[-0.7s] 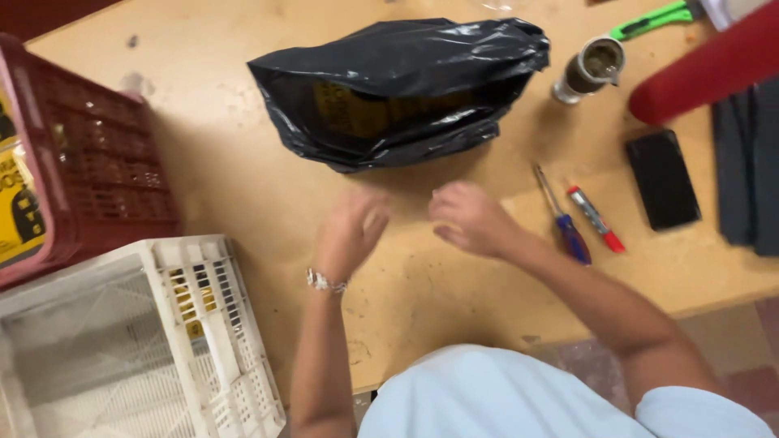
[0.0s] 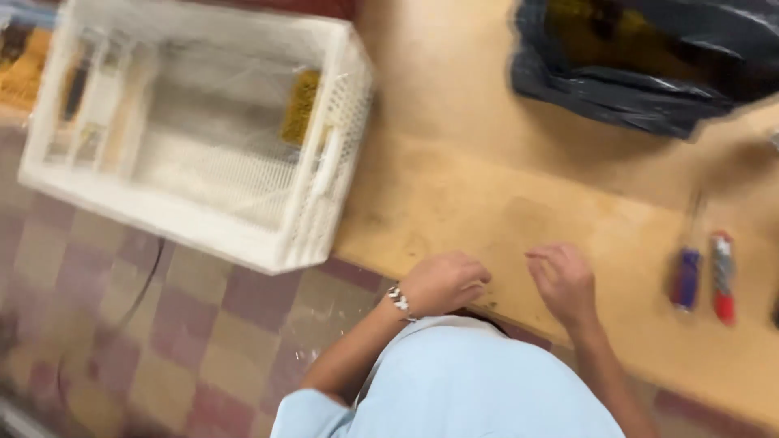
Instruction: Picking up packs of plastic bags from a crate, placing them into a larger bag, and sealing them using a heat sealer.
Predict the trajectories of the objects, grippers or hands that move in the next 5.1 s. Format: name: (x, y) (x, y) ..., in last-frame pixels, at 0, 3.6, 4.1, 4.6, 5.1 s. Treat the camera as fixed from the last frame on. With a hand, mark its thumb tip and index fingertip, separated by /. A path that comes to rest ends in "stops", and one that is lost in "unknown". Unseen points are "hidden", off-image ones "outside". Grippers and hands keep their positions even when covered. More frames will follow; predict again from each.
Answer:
right hand: (526, 263)/(524, 257) (585, 371)/(584, 360) (385, 389)/(384, 382) (219, 384)/(217, 385) (47, 314)/(48, 316)

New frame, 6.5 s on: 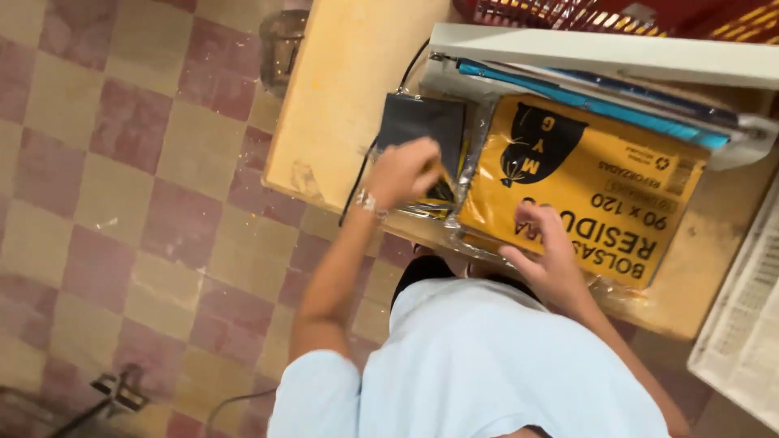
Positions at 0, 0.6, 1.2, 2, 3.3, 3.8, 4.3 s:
small yellow pack of bags: (441, 185) (445, 193) (456, 154) outside hidden hidden hidden
small yellow pack of bags with black back: (422, 131) (424, 141) (457, 159) outside hidden hidden hidden
small yellow pack of bags: hidden (408, 176) (408, 176) (408, 176) (431, 170) (431, 179) (476, 267)
left hand: (443, 169)/(434, 167) (410, 115)/(384, 98) (493, 207)/(487, 204) (719, 310)/(728, 295) (429, 149)/(391, 149) (416, 146)/(414, 145) (447, 218)/(449, 221)
right hand: (500, 251)/(516, 211) (482, 194)/(492, 191) (507, 167)/(500, 168) outside (682, 266)/(668, 248) (481, 205)/(485, 182) (545, 274)/(524, 213)

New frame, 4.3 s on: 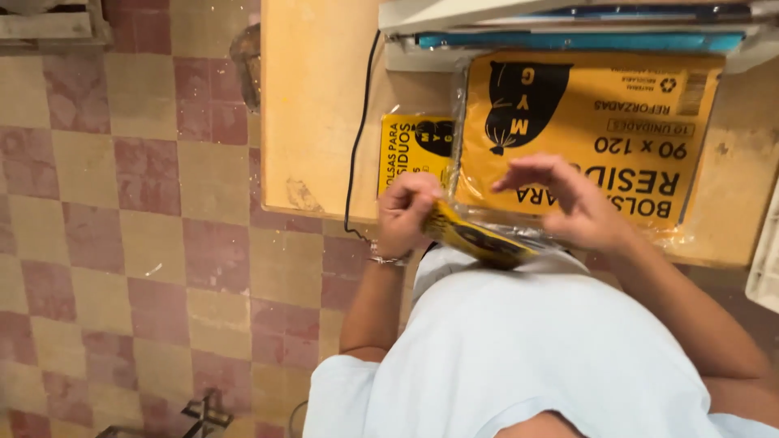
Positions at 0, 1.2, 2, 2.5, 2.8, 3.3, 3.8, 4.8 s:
small yellow pack of bags: (477, 237) (622, 125) (632, 94) (653, 91) (653, 91) (653, 91) (653, 91) (647, 83)
small yellow pack of bags: (417, 153) (502, 104) (502, 95) (524, 96) (511, 110) (508, 119) (508, 119) (501, 93)
left hand: (432, 196)/(436, 197) (497, 139)/(495, 138) (467, 61)/(456, 51) (484, 77)/(483, 73) (475, 71)/(474, 61) (469, 78)/(464, 77) (464, 76)/(463, 76) (465, 56)/(454, 54)
right hand: (540, 233)/(507, 172) (701, 52)/(693, 51) (741, 17)/(744, 4) (593, 51)/(580, 47) (577, 63)/(568, 41) (568, 64)/(582, 56) (579, 52)/(577, 50) (559, 117)/(595, 63)

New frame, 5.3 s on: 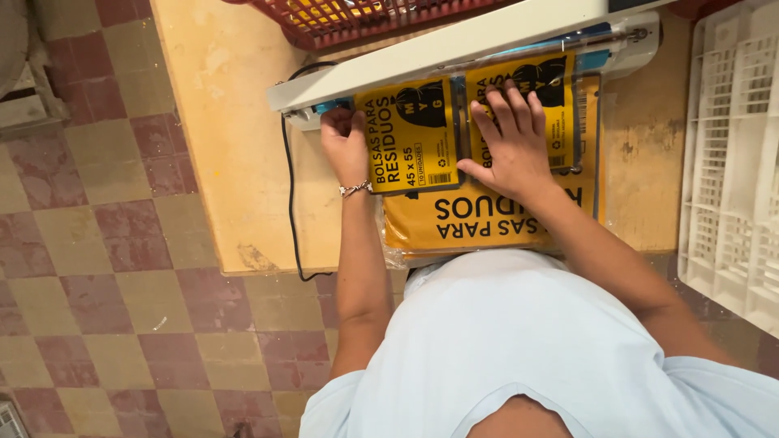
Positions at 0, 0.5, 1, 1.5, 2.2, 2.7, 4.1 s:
white heat sealer with lever arm: (463, 49) (456, 43) (462, 60) (460, 66) (469, 63) (468, 67) (469, 39)
left hand: (359, 112)/(350, 113) (357, 112)/(348, 113) (358, 117)/(347, 115) (376, 143)/(362, 139) (372, 143)/(362, 141) (369, 163)/(362, 150) (370, 139)/(364, 139)
right hand: (452, 160)/(473, 104) (527, 11)/(581, 11) (536, 37)/(540, 13) (516, 26)/(539, 6) (510, 33)/(537, 11) (506, 37)/(541, 17) (563, 24)/(556, 13)

